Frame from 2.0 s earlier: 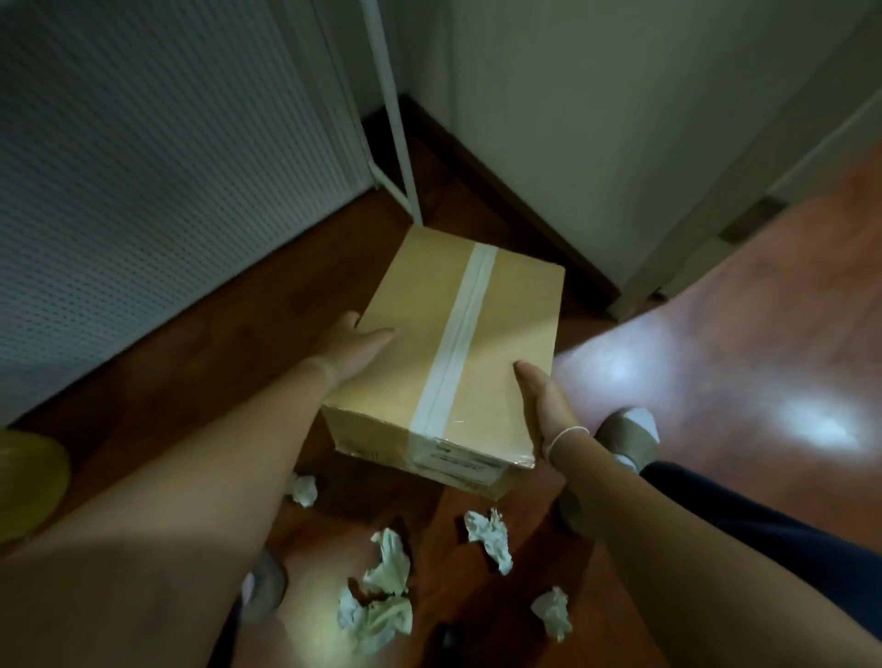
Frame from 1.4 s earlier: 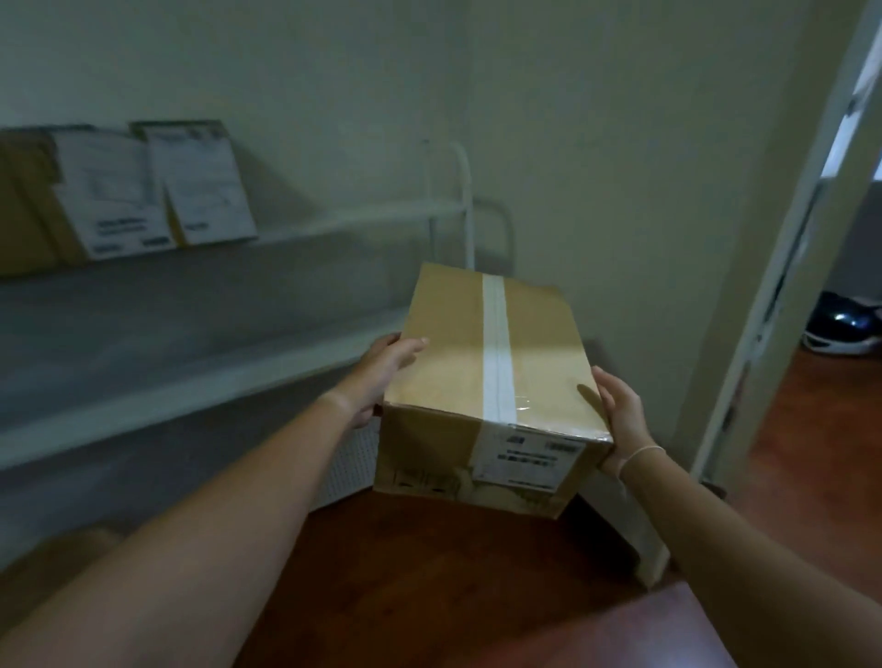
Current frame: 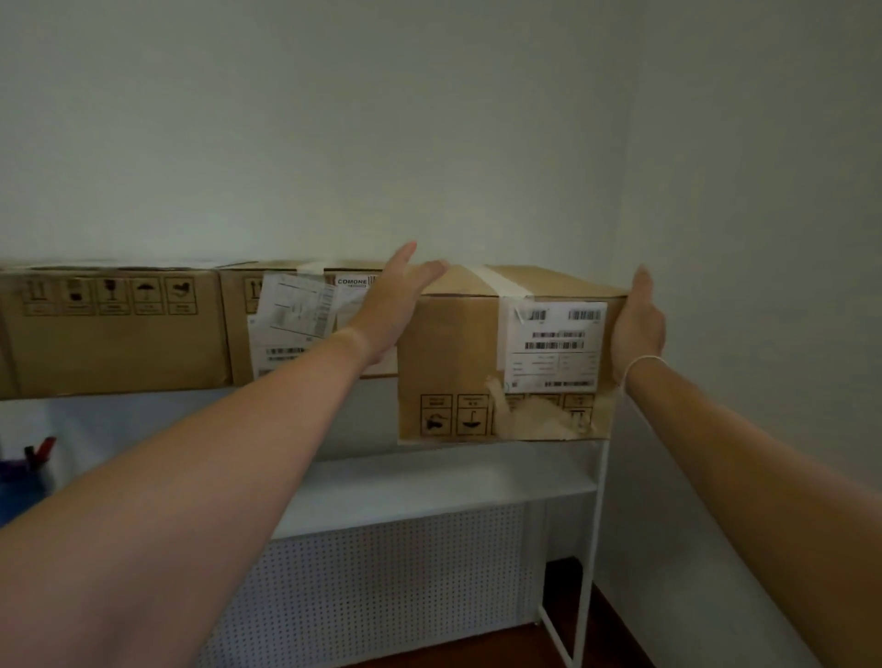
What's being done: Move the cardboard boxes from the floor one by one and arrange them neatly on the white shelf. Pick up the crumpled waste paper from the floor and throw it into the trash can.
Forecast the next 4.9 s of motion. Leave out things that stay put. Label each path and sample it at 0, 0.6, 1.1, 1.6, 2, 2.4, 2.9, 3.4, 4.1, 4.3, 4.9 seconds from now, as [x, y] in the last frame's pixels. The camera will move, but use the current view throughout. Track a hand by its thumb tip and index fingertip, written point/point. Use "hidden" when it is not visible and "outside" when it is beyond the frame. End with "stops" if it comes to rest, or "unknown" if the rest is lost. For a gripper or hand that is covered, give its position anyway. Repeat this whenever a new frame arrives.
taped cardboard box: [507, 355] [489, 329] [478, 320] [476, 317] [476, 317] [476, 317] hidden hidden hidden hidden hidden
left hand: [444, 260]/[417, 240] [457, 282]/[424, 267] [415, 333]/[412, 279] [415, 380]/[412, 332] [439, 442]/[438, 389] [466, 582]/[483, 505] outside outside outside outside outside
right hand: [646, 269]/[601, 310] [517, 308]/[566, 278] [474, 376]/[494, 330] [469, 402]/[495, 363] [493, 467]/[533, 427] [537, 637]/[610, 587] outside unknown

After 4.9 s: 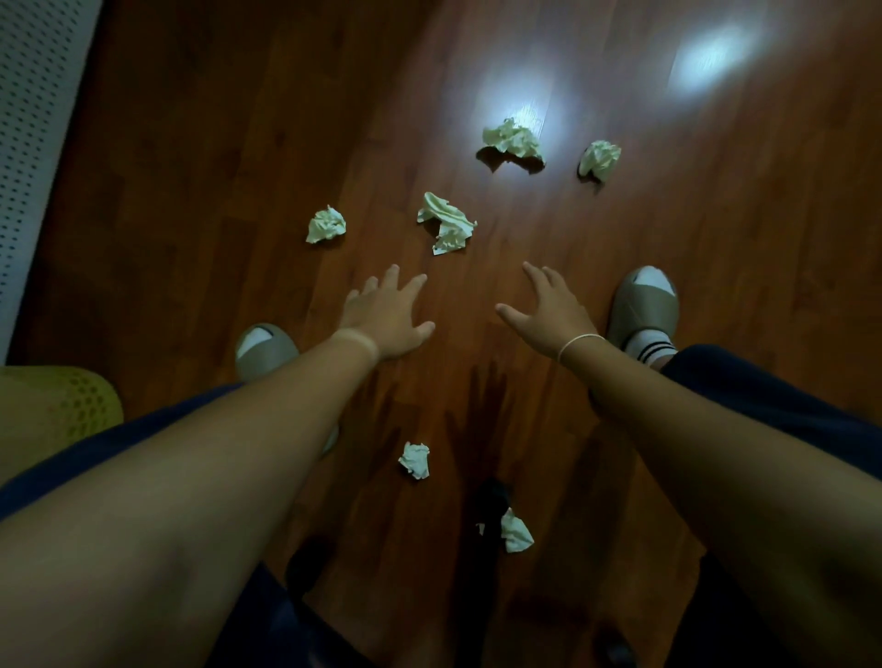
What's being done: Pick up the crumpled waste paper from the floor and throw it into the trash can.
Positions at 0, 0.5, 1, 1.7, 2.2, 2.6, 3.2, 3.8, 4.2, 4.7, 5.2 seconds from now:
small crumpled white paper: [415, 460] [415, 460] [415, 460] [415, 460] [413, 466] [324, 399] outside hidden hidden hidden hidden
crumpled white paper: [513, 530] [513, 530] [513, 530] [513, 530] [492, 510] [462, 431] outside outside hidden hidden hidden
left hand: [433, 320]/[421, 268] [419, 435]/[404, 370] [420, 513]/[406, 446] [428, 490]/[425, 441] [421, 482]/[422, 450] [337, 421]/[333, 378] outside outside unknown
right hand: [496, 303]/[527, 259] [493, 411]/[528, 353] [477, 510]/[513, 453] [493, 546]/[530, 512] [487, 516]/[504, 494] [455, 444]/[470, 416] outside outside unknown

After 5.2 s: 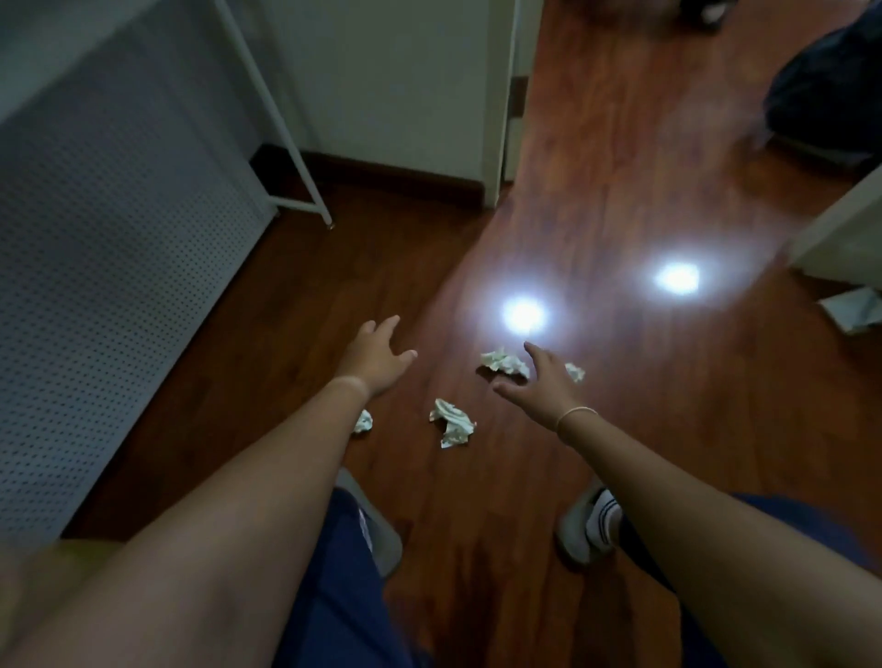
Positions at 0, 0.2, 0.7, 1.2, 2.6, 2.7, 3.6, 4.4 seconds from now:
small crumpled paper ball: [362, 421] [362, 421] [362, 421] [336, 375] hidden hidden hidden hidden
twisted crumpled paper: [452, 423] [452, 423] [452, 423] [421, 383] outside outside hidden hidden
left hand: [413, 351]/[393, 315] [392, 385]/[377, 356] [378, 428]/[371, 404] [342, 383]/[340, 368] outside outside [505, 342]/[493, 309] [499, 379]/[510, 358]
right hand: [491, 384]/[524, 343] [452, 411]/[469, 372] [442, 437]/[435, 405] [428, 388]/[412, 360] outside outside [559, 346]/[576, 316] [552, 383]/[563, 368]

